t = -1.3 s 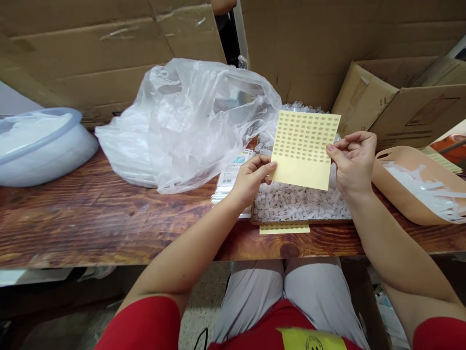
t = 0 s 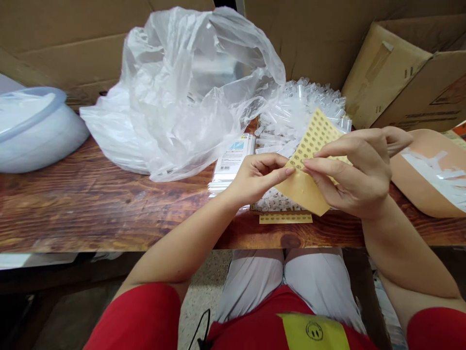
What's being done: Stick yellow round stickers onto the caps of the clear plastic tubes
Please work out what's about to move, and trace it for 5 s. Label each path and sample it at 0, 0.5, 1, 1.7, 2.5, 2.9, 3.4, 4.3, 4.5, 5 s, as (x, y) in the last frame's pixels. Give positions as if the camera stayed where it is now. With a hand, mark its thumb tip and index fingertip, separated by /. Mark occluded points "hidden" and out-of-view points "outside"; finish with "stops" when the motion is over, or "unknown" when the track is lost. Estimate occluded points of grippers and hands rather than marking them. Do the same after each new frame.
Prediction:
yellow sticker sheet: (313, 160) (305, 165) (303, 158) (299, 164) (293, 156) (293, 155) (293, 154) (292, 156) (301, 162) (308, 150)
left hand: (300, 172)/(295, 175) (303, 171)/(294, 171) (305, 170)/(293, 171) (304, 173)/(289, 171) (301, 172)/(292, 170) (300, 171)/(292, 169) (297, 170)/(293, 170) (299, 168)/(293, 167) (296, 165)/(290, 164) (286, 155)/(281, 154)
right hand: (310, 168)/(304, 167) (311, 168)/(304, 167) (309, 172)/(297, 170) (307, 174)/(294, 173) (302, 176)/(293, 173) (302, 174)/(295, 174) (300, 169)/(298, 172) (303, 166)/(303, 170) (314, 152)/(314, 156) (331, 139)/(329, 139)

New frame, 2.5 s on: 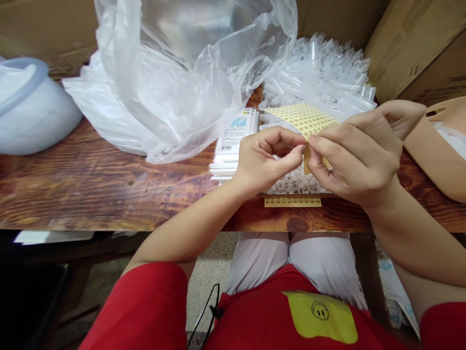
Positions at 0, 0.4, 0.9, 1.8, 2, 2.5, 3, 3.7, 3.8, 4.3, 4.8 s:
yellow sticker sheet: (307, 126) (308, 125) (308, 124) (307, 126) (318, 135) (326, 121) (350, 123) (382, 125) (379, 129) (400, 119) (400, 119)
clear plastic tube: hidden hidden hidden hidden hidden hidden hidden (274, 132) (273, 125) (310, 154) (284, 111)
clear plastic tube: hidden hidden hidden hidden hidden hidden hidden hidden hidden (293, 147) (266, 111)
left hand: (314, 148)/(304, 146) (314, 147)/(303, 146) (310, 146)/(304, 147) (313, 143)/(305, 143) (309, 140)/(301, 140) (298, 127)/(290, 127) (276, 152)/(269, 139) (271, 140)/(271, 130) (272, 133)/(274, 122) (311, 156)/(312, 138) (289, 108)/(297, 117)
right hand: (315, 154)/(304, 150) (316, 151)/(307, 151) (314, 145)/(310, 149) (318, 141)/(317, 146) (332, 124)/(332, 127) (353, 109)/(351, 108) unknown

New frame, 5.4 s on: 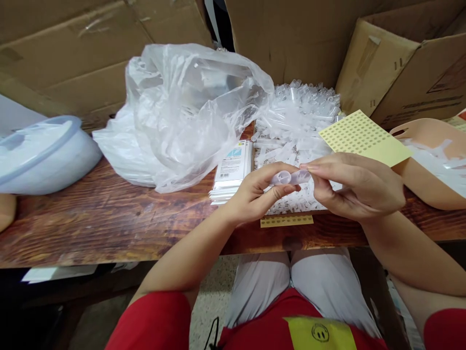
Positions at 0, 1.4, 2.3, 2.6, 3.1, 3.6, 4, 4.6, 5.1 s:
yellow sticker sheet: (363, 141) (363, 141) (363, 141) (358, 146) (344, 130) (305, 157) (297, 128) (264, 140) (261, 136)
clear plastic tube: (300, 177) (297, 177) (254, 213) stops
clear plastic tube: (282, 178) (280, 177) (257, 167) (264, 168) (265, 170) (275, 179) (258, 168) stops
left hand: (294, 189)/(300, 183) (292, 188)/(295, 188) (278, 162)/(256, 176) (284, 162)/(277, 178) (293, 171)/(290, 167) (301, 190)/(295, 186) (296, 174)/(285, 174) (293, 170)/(281, 170) (289, 170)/(280, 166)
right hand: (311, 178)/(300, 178) (294, 186)/(294, 169) (280, 184)/(283, 167) (357, 126)/(376, 115) (365, 106)/(387, 97) (328, 125)/(343, 121) (314, 151)/(318, 144) (295, 171)/(287, 172) (294, 171)/(284, 171)

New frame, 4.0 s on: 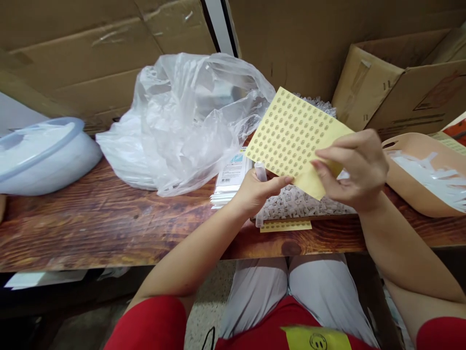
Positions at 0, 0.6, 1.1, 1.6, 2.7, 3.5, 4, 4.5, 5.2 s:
yellow sticker sheet: (299, 139) (268, 149) (264, 145) (265, 148) (283, 139) (286, 145) (288, 141) (280, 128) (261, 148)
clear plastic tube: (261, 174) (257, 174) (258, 174) (260, 173) (272, 179) (273, 188) (271, 187) (267, 197) (261, 211)
left hand: (297, 181)/(286, 180) (294, 177)/(282, 177) (290, 176)/(282, 173) (290, 175)/(283, 174) (297, 184)/(282, 190) (300, 191)/(267, 199) (292, 190)/(272, 197) (284, 170)/(272, 171) (272, 166)/(260, 169)
right hand: (313, 160)/(317, 154) (295, 178)/(288, 179) (294, 178)/(285, 177) (293, 177)/(283, 177) (295, 178)/(287, 178) (284, 198)/(273, 192) (279, 195)/(272, 196) unknown

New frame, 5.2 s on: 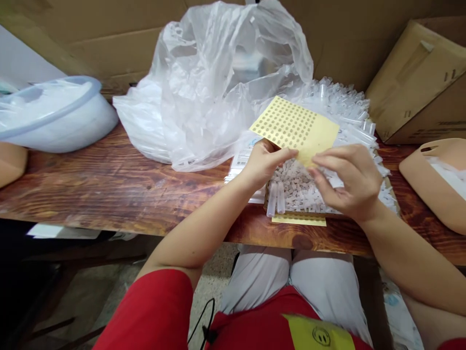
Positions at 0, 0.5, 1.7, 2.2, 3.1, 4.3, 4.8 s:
yellow sticker sheet: (296, 129) (304, 127) (314, 123) (314, 137) (311, 139) (322, 147) (370, 130)
left hand: (301, 153)/(285, 155) (318, 164)/(299, 154) (314, 157)/(300, 158) (318, 160)/(305, 157) (318, 162)/(295, 144) (320, 151)/(283, 140) (294, 159)/(293, 150)
right hand: (309, 173)/(309, 167) (319, 162)/(311, 159) (321, 162)/(310, 157) (321, 160)/(308, 157) (321, 162)/(309, 161) (354, 139)/(355, 139) (391, 130)/(395, 130)

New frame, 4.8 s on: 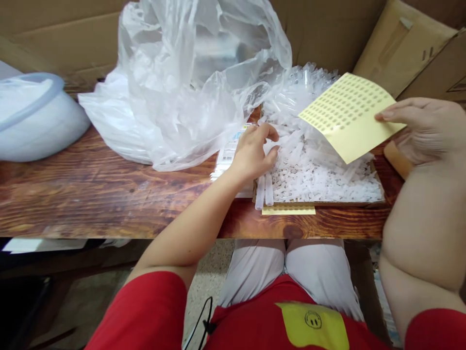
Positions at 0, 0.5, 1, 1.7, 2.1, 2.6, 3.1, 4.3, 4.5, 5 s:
yellow sticker sheet: (353, 115) (359, 135) (352, 136) (371, 139) stops
clear plastic tube: hidden hidden hidden (292, 127) (291, 127) (302, 129) (313, 174) (336, 209) (335, 206) (339, 210)
left hand: (279, 150)/(278, 141) (293, 160)/(294, 142) (280, 146)/(290, 138) (310, 137)/(297, 128) (309, 120)/(298, 134) (316, 109)/(294, 135) (331, 174)/(315, 173) (332, 215)/(357, 190) (331, 214)/(356, 190) (334, 218)/(351, 200)
right hand: (374, 113)/(377, 114) (391, 128)/(392, 126) (356, 131)/(356, 131) (303, 158)/(300, 160) (299, 148)/(301, 150) (320, 137)/(319, 142) (337, 193)/(335, 198) (352, 239)/(338, 228) (352, 236)/(333, 225) (340, 220)/(340, 205)

